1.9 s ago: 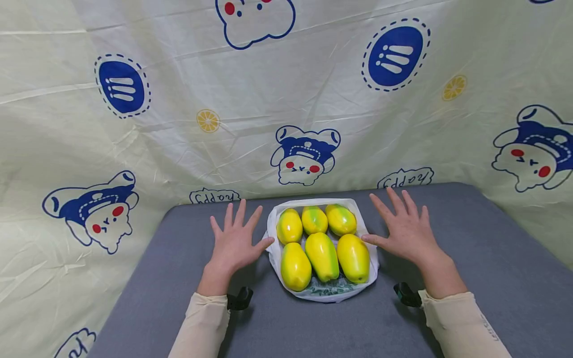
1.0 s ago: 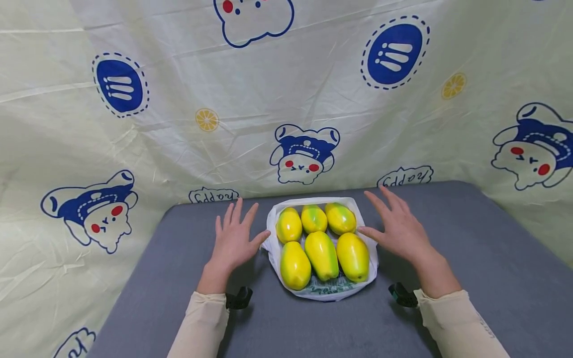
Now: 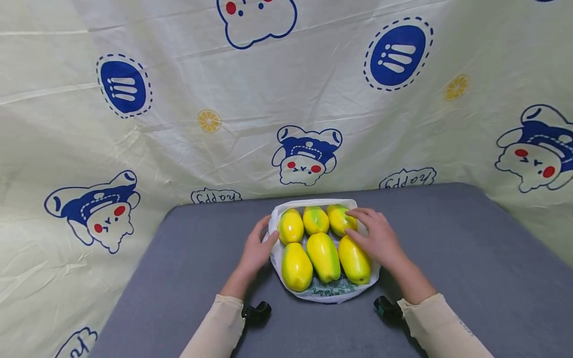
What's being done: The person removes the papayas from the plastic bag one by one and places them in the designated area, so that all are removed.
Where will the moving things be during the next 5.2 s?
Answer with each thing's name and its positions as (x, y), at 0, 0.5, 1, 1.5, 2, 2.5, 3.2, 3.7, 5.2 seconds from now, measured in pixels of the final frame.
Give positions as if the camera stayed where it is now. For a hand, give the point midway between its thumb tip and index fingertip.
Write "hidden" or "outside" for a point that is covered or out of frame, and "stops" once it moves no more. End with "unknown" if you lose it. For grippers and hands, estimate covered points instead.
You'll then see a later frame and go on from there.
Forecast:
yellow-green papaya: (343, 220) (343, 220) (342, 219) (342, 219) (341, 219) (343, 217) (353, 212) (376, 204) (394, 219)
right hand: (355, 221) (354, 212) (349, 211) (347, 215) (346, 216) (349, 213) (361, 207) (385, 200) (401, 213)

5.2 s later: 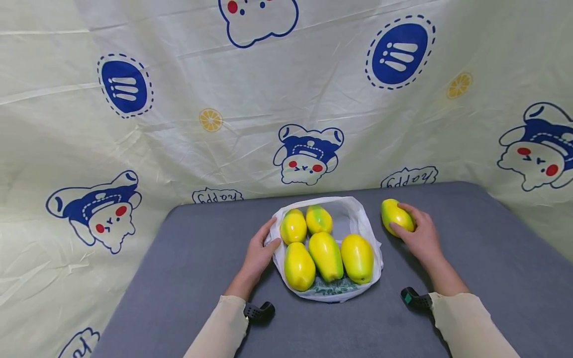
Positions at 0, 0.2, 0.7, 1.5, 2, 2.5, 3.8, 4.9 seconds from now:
yellow-green papaya: (357, 259) (357, 259) (357, 259) (357, 259) (357, 259) (358, 260) (357, 259) (407, 213)
right hand: (403, 213) (404, 213) (403, 203) (364, 223) (361, 246) (361, 252) (361, 242) (417, 198)

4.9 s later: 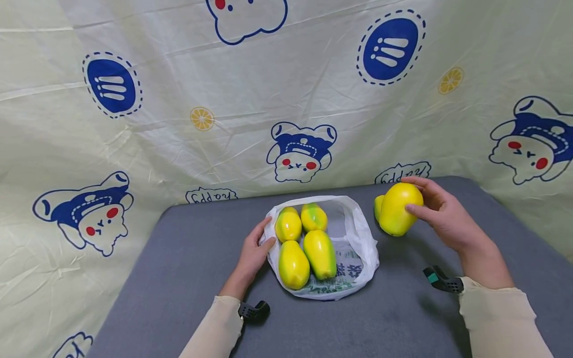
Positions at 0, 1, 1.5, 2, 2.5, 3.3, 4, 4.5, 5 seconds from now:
yellow-green papaya: (399, 209) (431, 213) (427, 216) (417, 215) stops
right hand: (410, 194) (435, 196) (433, 201) (425, 208) (426, 205) (403, 186) (352, 207) (334, 225) (325, 240)

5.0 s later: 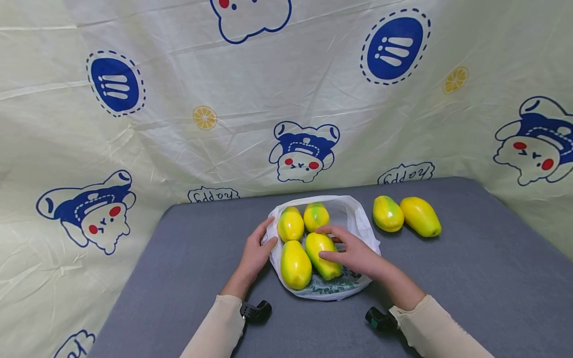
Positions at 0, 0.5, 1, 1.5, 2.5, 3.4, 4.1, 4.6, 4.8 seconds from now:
yellow-green papaya: (323, 256) (324, 257) (328, 256) (353, 242) (409, 248) (418, 249) (427, 246) stops
right hand: (327, 240) (326, 242) (330, 242) (352, 231) (405, 237) (416, 239) (415, 220) (388, 197) (379, 196)

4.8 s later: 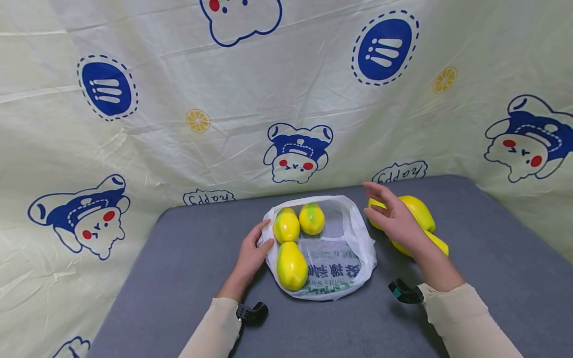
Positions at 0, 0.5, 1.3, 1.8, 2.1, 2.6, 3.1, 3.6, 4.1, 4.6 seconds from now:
left hand: (283, 228) (283, 227) (282, 227) (282, 225) (285, 223) (310, 241) (312, 251) (310, 256) (315, 260) (309, 246)
right hand: (372, 196) (360, 203) (356, 216) (360, 219) stops

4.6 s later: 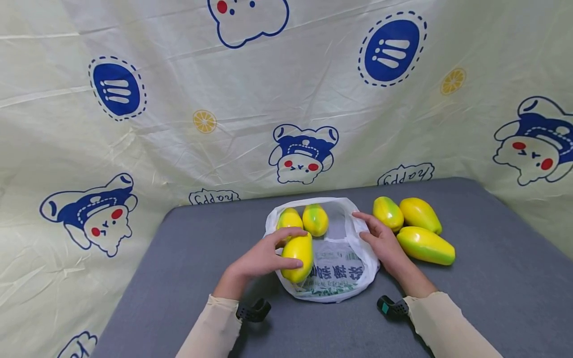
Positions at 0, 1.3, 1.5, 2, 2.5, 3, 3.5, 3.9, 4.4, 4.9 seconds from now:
yellow-green papaya: (297, 257) (235, 223) (231, 227) (224, 234) (222, 236) (219, 234) stops
left hand: (314, 247) (249, 212) (244, 216) (238, 224) (237, 225) (233, 220) (244, 209) (282, 209) (304, 209) (302, 211)

